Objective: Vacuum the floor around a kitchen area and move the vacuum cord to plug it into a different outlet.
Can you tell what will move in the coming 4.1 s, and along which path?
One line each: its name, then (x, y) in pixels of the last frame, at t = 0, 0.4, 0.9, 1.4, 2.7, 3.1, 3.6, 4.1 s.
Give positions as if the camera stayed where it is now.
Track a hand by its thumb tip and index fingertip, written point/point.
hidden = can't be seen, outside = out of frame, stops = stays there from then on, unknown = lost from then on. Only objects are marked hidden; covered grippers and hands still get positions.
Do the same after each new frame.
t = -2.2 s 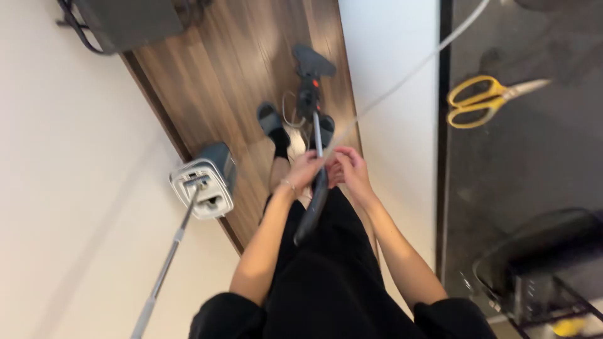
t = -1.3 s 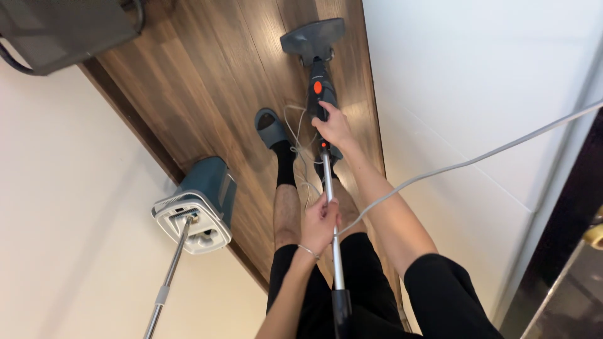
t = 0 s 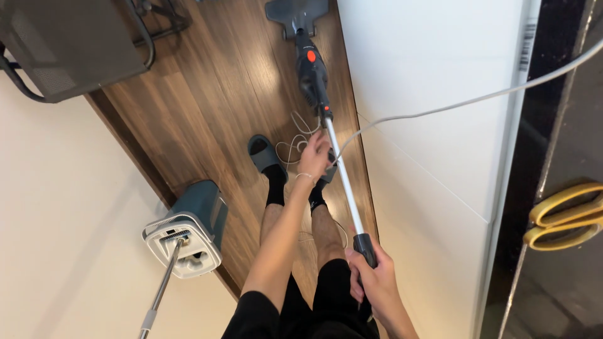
dark gray stick vacuum: (316, 85) (316, 49) (291, 9) outside (177, 186) (154, 178) (269, 291) (153, 307)
gray vacuum power cord: (353, 137) (329, 156) (313, 160) (284, 166) (191, 268) outside outside outside
left hand: (326, 143)/(318, 131) (300, 182)/(302, 183) (289, 190)/(288, 203) (272, 185)/(270, 199) (166, 311)/(188, 299) outside outside outside
right hand: (348, 255)/(348, 232) (336, 221)/(337, 203) (325, 197)/(329, 172) (297, 162)/(298, 137) (305, 315)/(320, 291) (319, 270)/(336, 250) (445, 308)/(453, 297) (294, 312)/(276, 279)

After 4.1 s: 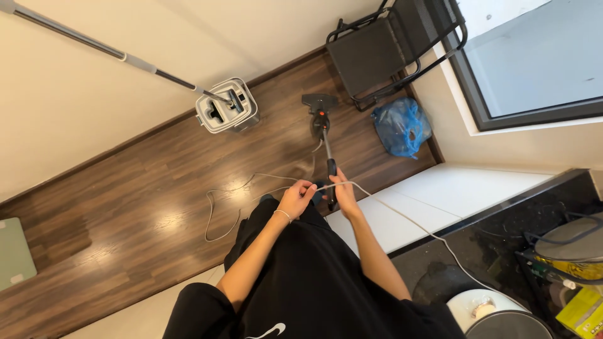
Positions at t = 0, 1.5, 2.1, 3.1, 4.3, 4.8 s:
dark gray stick vacuum: (321, 124) (322, 99) (318, 92) (299, 58) (266, 66) (291, 104)
gray vacuum power cord: (325, 186) (262, 167) stops
left hand: (315, 188)/(311, 186) (326, 139)/(318, 140) (332, 131)/(323, 135) (321, 108)/(326, 110) (328, 111)/(320, 119) (330, 106)/(323, 112)
right hand: (330, 176)/(329, 169) (384, 215)/(379, 215) (360, 187)/(355, 184) (324, 98)/(332, 104) (328, 68)/(333, 67) (377, 93)/(380, 90)

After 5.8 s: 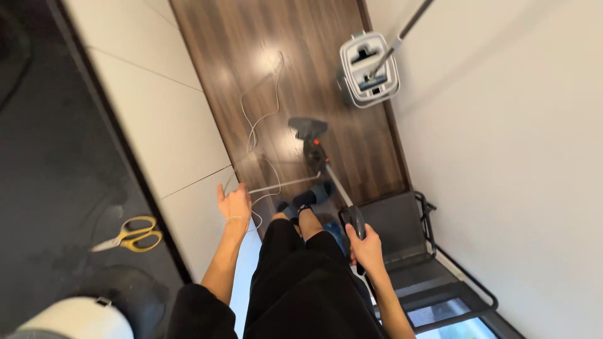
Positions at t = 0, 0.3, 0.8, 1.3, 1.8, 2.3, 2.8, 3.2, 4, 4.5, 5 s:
dark gray stick vacuum: (318, 155) (286, 201) (277, 207) (266, 171) (274, 212) (220, 191) (212, 199) (186, 152) (157, 60) (180, 31) (179, 9)
gray vacuum power cord: (269, 187) (265, 204) (249, 213) (276, 223) (275, 221) (261, 217) (255, 215) (248, 195) (234, 169) (230, 149) (227, 120)
left hand: (245, 195)/(244, 190) (238, 240)/(237, 238) (217, 270)/(214, 270) (255, 300)/(264, 310) (254, 297)/(264, 287) (237, 280)/(245, 270) (213, 270)/(223, 261) (198, 256)/(209, 248) (181, 179)/(193, 172) (176, 125)/(187, 122) (176, 92)/(189, 91)
right hand: (346, 224)/(351, 236) (318, 255)/(327, 257) (302, 234)/(312, 236) (305, 201)/(317, 201) (329, 228)/(339, 227) (265, 218)/(279, 219) (243, 227)/(253, 232) (228, 193)/(238, 194) (198, 102)/(211, 107) (218, 83)/(229, 88) (207, 49)/(219, 55)

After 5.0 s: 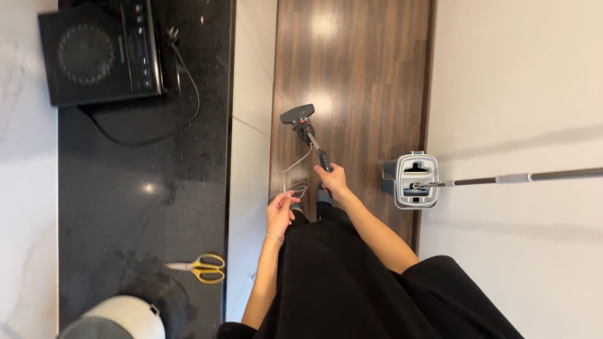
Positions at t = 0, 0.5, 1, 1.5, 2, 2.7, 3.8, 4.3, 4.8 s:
dark gray stick vacuum: (307, 133) (323, 166) (352, 177) (390, 158) (414, 134) (399, 139) (394, 140) (407, 163) (425, 191)
gray vacuum power cord: (286, 184) (296, 191) (311, 194) (345, 171) (376, 150) (372, 155) (359, 159) (368, 164) (383, 177)
teal and white mop bucket with mop: (414, 181) (414, 181) (414, 181) (414, 181) (414, 181) (418, 175) (384, 237) (393, 243) (393, 243)
left hand: (288, 196)/(294, 194) (310, 204)/(312, 203) (336, 217)/(335, 207) (364, 199)/(355, 199) (376, 186)/(371, 190) (380, 191)/(375, 194) (343, 195)/(338, 195) (342, 196)/(336, 195) (361, 212)/(355, 210)
right hand: (316, 166)/(321, 170) (323, 212)/(323, 221) (335, 209)/(331, 213) (356, 207)/(354, 200) (403, 209)/(398, 213) (411, 203)/(405, 206) (365, 270)/(358, 269) (365, 251)/(359, 264) (380, 197)/(375, 195)

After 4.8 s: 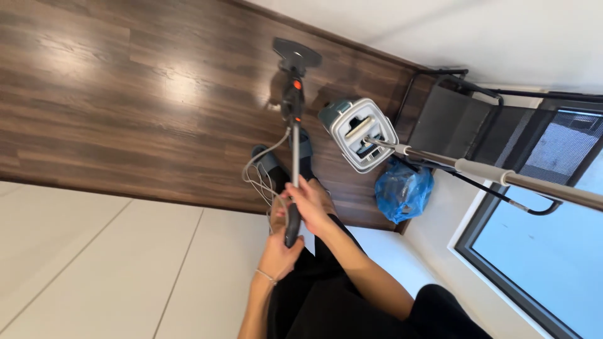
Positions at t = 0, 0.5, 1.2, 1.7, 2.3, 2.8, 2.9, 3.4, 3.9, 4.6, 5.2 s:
dark gray stick vacuum: (294, 102) (297, 116) (240, 145) (211, 140) (229, 104) (52, 40) (8, 37) outside outside outside outside
gray vacuum power cord: (258, 176) (255, 186) (213, 220) (223, 217) (209, 201) (99, 177) (53, 178) outside outside outside outside
left hand: (302, 237)/(297, 241) (317, 242)/(312, 247) (280, 245)/(277, 248) (289, 209)/(284, 213) (193, 223)/(214, 222) (112, 212)/(137, 210) (81, 213)/(107, 207) outside outside outside outside
right hand: (288, 184)/(285, 182) (300, 190)/(299, 192) (258, 214)/(259, 211) (271, 208)/(271, 218) (328, 118)/(334, 113) (165, 50)/(187, 44) (123, 46)/(160, 49) outside/(26, 12) outside outside outside

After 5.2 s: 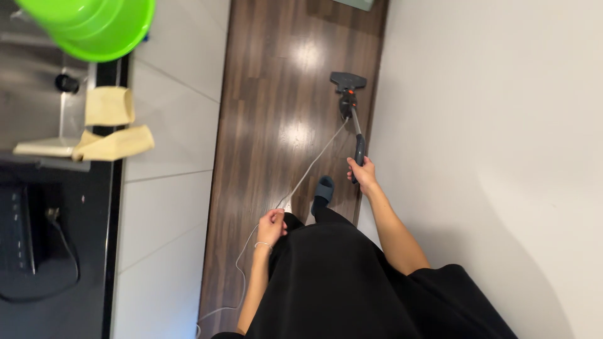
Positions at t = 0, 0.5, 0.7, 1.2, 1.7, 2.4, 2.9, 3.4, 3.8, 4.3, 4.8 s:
dark gray stick vacuum: (349, 104) (305, 189) (281, 232) (254, 238) (236, 227) (216, 265) (190, 258) (201, 263) (178, 209) (175, 146) (182, 149)
gray vacuum power cord: (288, 196) (246, 236) (229, 265) (227, 289) (242, 313) (231, 323) (215, 333) (189, 324) (180, 290) (170, 245) (161, 207)
left hand: (282, 211)/(285, 212) (237, 255)/(241, 252) (227, 275)/(231, 273) (229, 307)/(233, 303) (247, 330)/(251, 325) (245, 331)/(250, 326) outside outside/(201, 335) (184, 305)/(191, 301) (169, 260)/(176, 258) (162, 217)/(168, 217)
right hand: (348, 157)/(354, 160) (327, 230)/(335, 229) (312, 280)/(317, 275) (294, 246)/(298, 240) (285, 247)/(288, 244) (275, 269)/(274, 265) (245, 264)/(248, 262) (242, 278)/(244, 277) (223, 238)/(225, 237) (207, 186)/(211, 186) (203, 194)/(207, 192)

